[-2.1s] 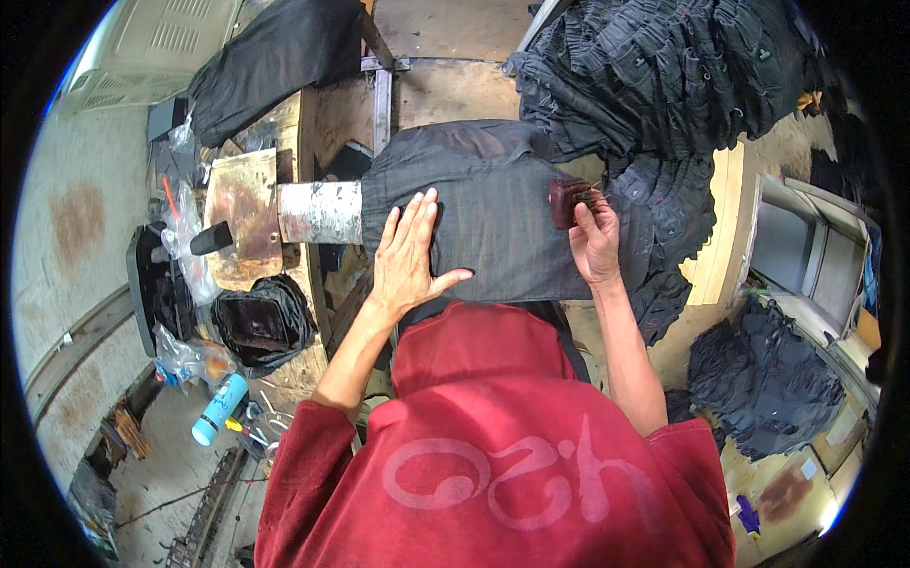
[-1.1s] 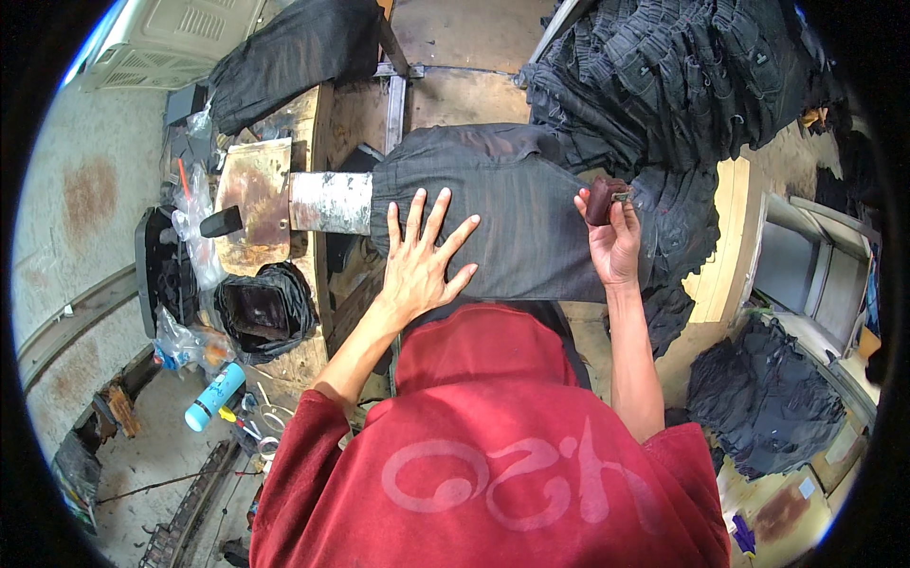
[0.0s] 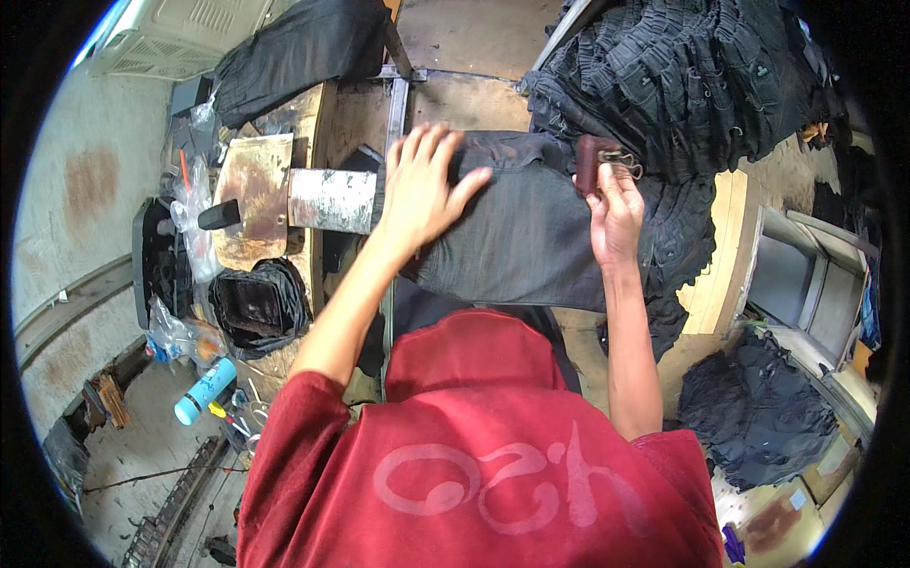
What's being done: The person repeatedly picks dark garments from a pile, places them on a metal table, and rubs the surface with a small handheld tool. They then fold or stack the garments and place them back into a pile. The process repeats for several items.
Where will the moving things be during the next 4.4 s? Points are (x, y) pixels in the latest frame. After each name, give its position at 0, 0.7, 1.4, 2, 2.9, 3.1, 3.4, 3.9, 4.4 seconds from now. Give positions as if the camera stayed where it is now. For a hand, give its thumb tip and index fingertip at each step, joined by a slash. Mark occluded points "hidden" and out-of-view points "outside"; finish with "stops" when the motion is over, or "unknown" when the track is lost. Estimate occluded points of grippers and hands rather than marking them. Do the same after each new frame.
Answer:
dark red rubbing block with metal clip: (596, 163) (466, 241) (482, 272) (515, 227) (538, 264) (552, 192) (544, 327) (274, 224) (267, 207)
left hand: (485, 180)/(465, 144) (494, 158)/(476, 162) (495, 155)/(480, 155) (492, 153)/(477, 155) (492, 149)/(477, 150) (490, 150)/(475, 149) (480, 144)/(468, 126) (447, 236)/(401, 220) (405, 218)/(409, 198)
right hand: (602, 169)/(595, 156) (484, 260)/(484, 239) (497, 289)/(499, 270) (515, 248)/(528, 235) (536, 279)/(550, 262) (544, 208)/(561, 195) (544, 329)/(553, 309) (282, 226)/(281, 186) (575, 195)/(588, 205)

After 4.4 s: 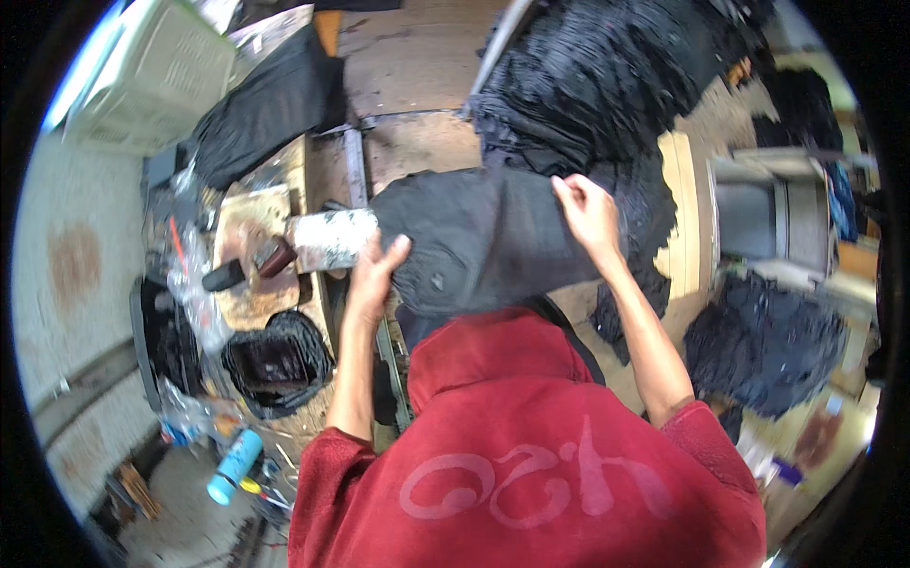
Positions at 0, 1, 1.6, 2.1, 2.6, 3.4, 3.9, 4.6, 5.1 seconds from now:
black denim shorts: (483, 239) (623, 276) (626, 309) (626, 309) (626, 309) (626, 309) (626, 309) hidden hidden
black denim shorts: hidden (674, 231) (674, 231) (642, 208) (692, 212) (698, 331) (704, 306) (683, 292) (695, 318)
black denim shorts: hidden hidden hidden hidden hidden (653, 211) (631, 206) (707, 266) (687, 319)
black denim shorts: hidden hidden hidden hidden hidden hidden hidden (671, 212) (651, 210)
left hand: (408, 242)/(404, 226) (643, 286)/(632, 254) (683, 320)/(672, 291) (599, 211)/(566, 209) (692, 252)/(686, 241) (625, 217)/(617, 224) (584, 177)/(571, 186) (726, 324)/(716, 317) (623, 201)/(606, 200)
right hand: (550, 187)/(562, 193) (647, 315)/(642, 321) (683, 402)/(685, 402) (666, 345)/(659, 346) (706, 285)/(706, 278) (716, 339)/(706, 339) (728, 325)/(732, 318) (720, 311)/(716, 309) (717, 345)/(717, 336)

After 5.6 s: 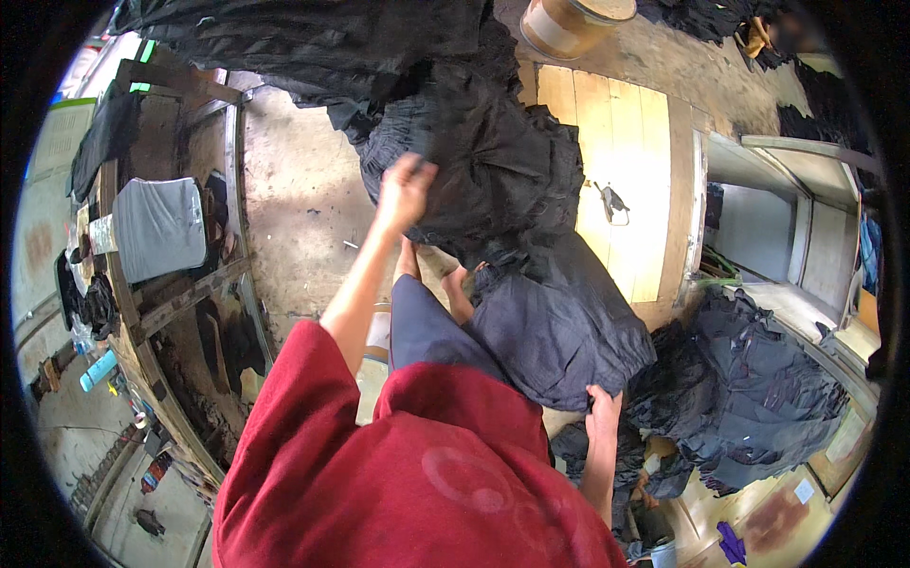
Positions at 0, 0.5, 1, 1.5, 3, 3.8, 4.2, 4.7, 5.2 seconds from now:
black denim shorts: (547, 341) (536, 333) (545, 343) (530, 307) (517, 301) hidden hidden hidden hidden
black denim shorts: (562, 324) (551, 322) (555, 335) (537, 300) (520, 300) hidden hidden hidden hidden
black denim shorts: (469, 159) (465, 173) (471, 168) (608, 277) (537, 305) stops
black denim shorts: hidden hidden hidden (458, 167) (489, 176) (610, 404) (594, 338) (655, 354) (655, 354)
black denim shorts: hidden hidden hidden hidden (411, 173) (411, 173) (468, 166) (438, 155) (411, 130)
left hand: (431, 174)/(430, 171) (483, 254)/(468, 244) (404, 164)/(374, 167) (538, 392)/(557, 391) (488, 248)/(514, 222) (401, 199)/(355, 199) (400, 161)/(381, 149) (371, 138)/(364, 133) (391, 178)/(383, 161)
right hand: (588, 387)/(602, 365) (582, 374)/(587, 360) (578, 389)/(587, 379) (577, 351)/(573, 343) (581, 308)/(591, 289) (632, 437)/(647, 432) (592, 394)/(621, 381) (545, 413)/(560, 404) (506, 353)/(519, 337)

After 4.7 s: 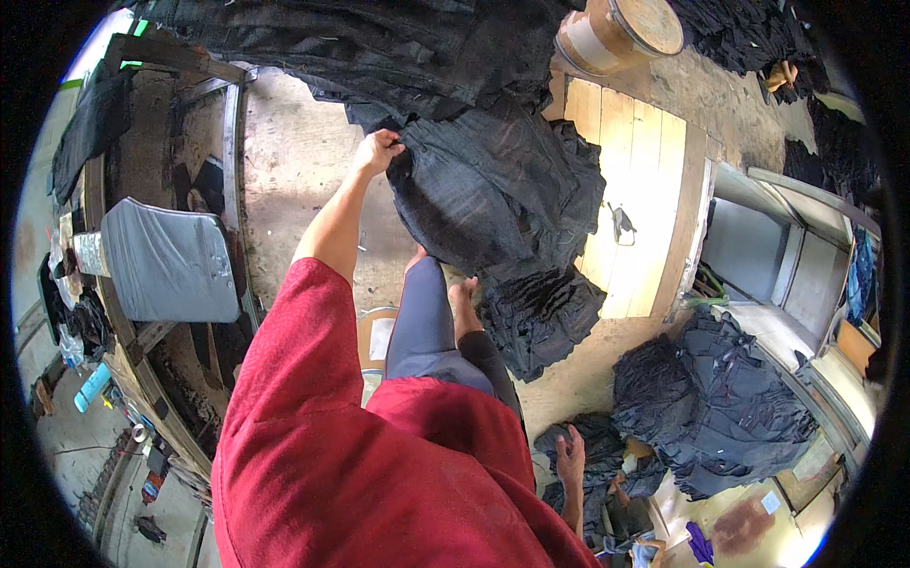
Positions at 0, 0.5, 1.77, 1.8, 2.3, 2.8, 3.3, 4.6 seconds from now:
black denim shorts: (491, 192) (503, 196) (193, 293) (179, 294) (126, 255) (159, 240) (157, 255) (198, 226)
left hand: (401, 147)/(392, 140) (440, 214)/(431, 193) (224, 298)/(231, 283) (207, 297)/(215, 283) (126, 301)/(129, 293) (143, 298)/(144, 280) (120, 279)/(104, 259) (135, 254)/(128, 224)
right hand: (559, 437)/(570, 427) (543, 396)/(554, 381) (200, 174)/(197, 131) (184, 180)/(177, 139) (108, 299)/(96, 274) (242, 296)/(257, 306) (265, 284)/(283, 288) (81, 266)/(76, 239)

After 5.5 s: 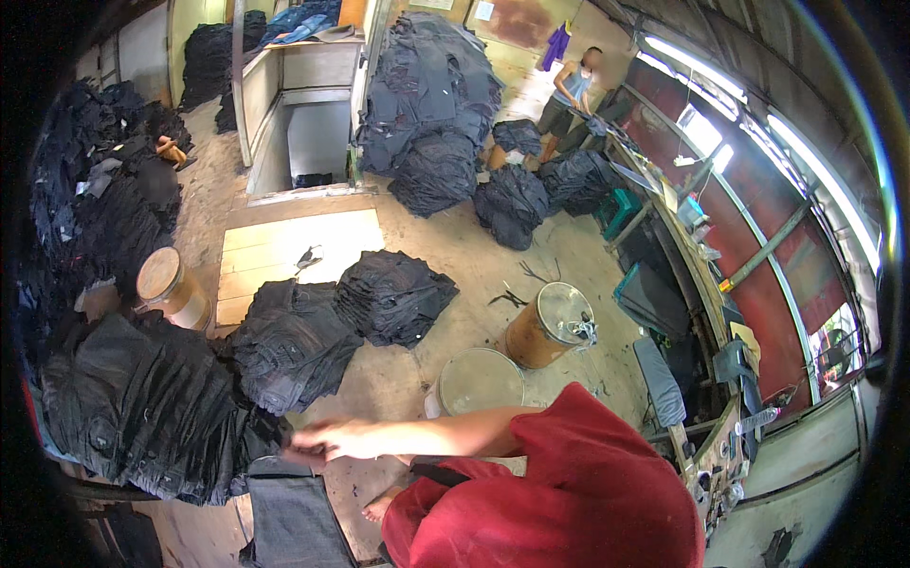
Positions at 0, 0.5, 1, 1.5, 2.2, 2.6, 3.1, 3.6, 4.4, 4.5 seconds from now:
dark red rubbing block with metal clip: (301, 453) (400, 415) (398, 418) (398, 417) (387, 411) (386, 410) (391, 408) (399, 402) (470, 368) (475, 385)
right hand: (299, 442)/(297, 445) (396, 410)/(398, 429) (400, 411)/(403, 421) (403, 410)/(410, 420) (391, 404)/(402, 415) (386, 405)/(390, 413) (391, 403)/(396, 412) (399, 396)/(400, 406) (470, 366)/(480, 369) (472, 387)/(484, 386)

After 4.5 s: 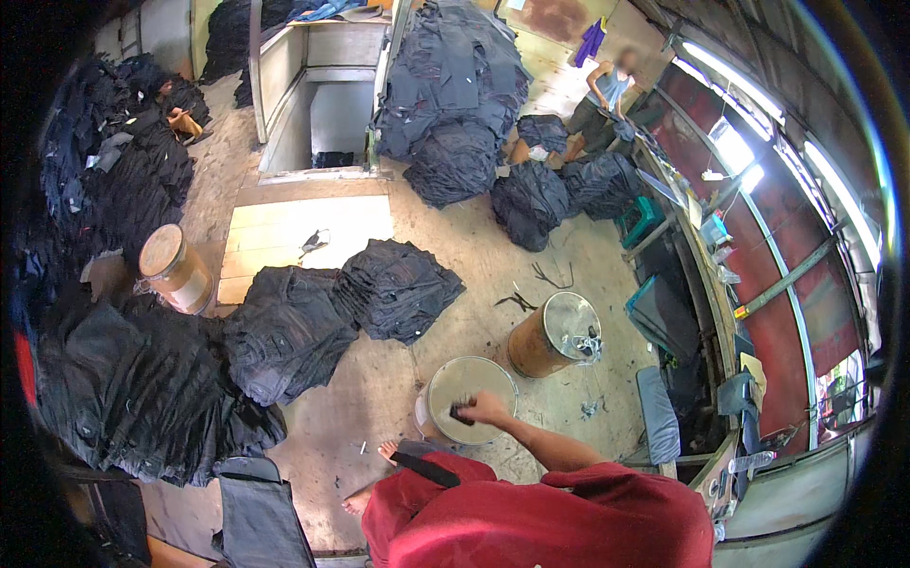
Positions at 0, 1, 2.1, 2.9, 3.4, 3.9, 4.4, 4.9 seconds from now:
dark red rubbing block with metal clip: (462, 412) (450, 396) (225, 504) (238, 501) (238, 497) (212, 489) stops
right hand: (459, 413)/(473, 412) (450, 395)/(450, 390) (222, 494)/(218, 501) (237, 495)/(232, 502) (237, 490)/(233, 498) (211, 486)/(210, 492) stops

